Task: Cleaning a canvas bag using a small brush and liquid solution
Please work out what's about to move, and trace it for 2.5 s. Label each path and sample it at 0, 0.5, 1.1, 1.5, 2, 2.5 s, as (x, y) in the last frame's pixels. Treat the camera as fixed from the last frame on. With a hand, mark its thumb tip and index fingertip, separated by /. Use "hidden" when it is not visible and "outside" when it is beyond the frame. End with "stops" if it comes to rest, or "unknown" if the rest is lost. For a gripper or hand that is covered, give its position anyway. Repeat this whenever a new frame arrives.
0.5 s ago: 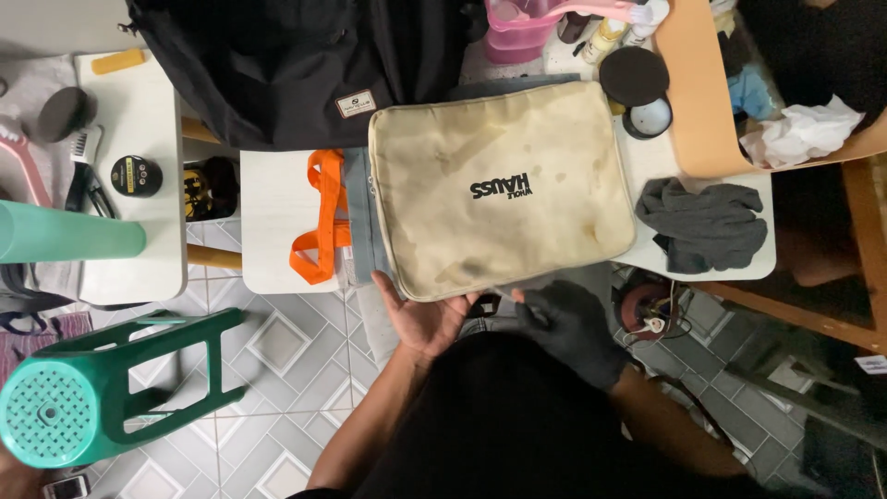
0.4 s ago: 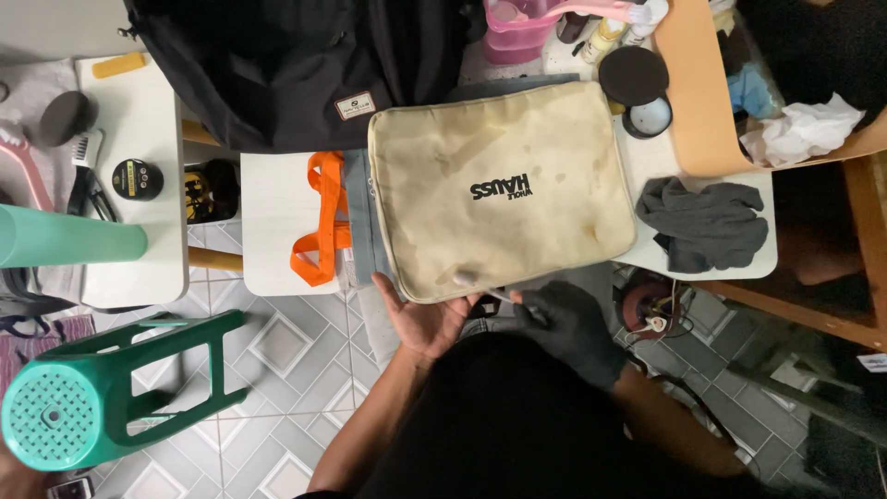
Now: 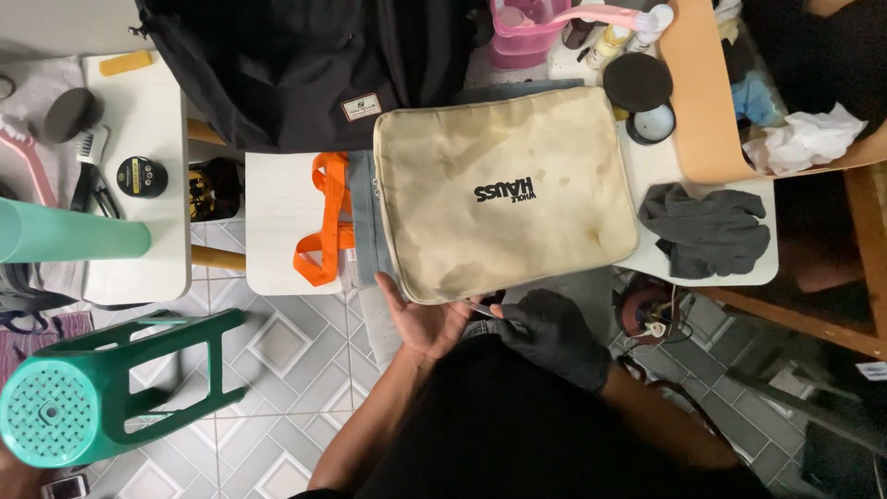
small clear toothbrush: (482, 310) (476, 295) (548, 15) outside (468, 173) (474, 184)
left hand: (375, 276)/(439, 240) (375, 276)/(439, 238) (368, 279)/(438, 237) (363, 276)/(427, 240) (340, 223)/(414, 196) (379, 192)/(425, 188)
right hand: (496, 320)/(498, 312) (491, 311)/(492, 297) (549, 27)/(558, 24) (554, 2)/outside (495, 192)/(483, 173) (487, 206)/(477, 193)

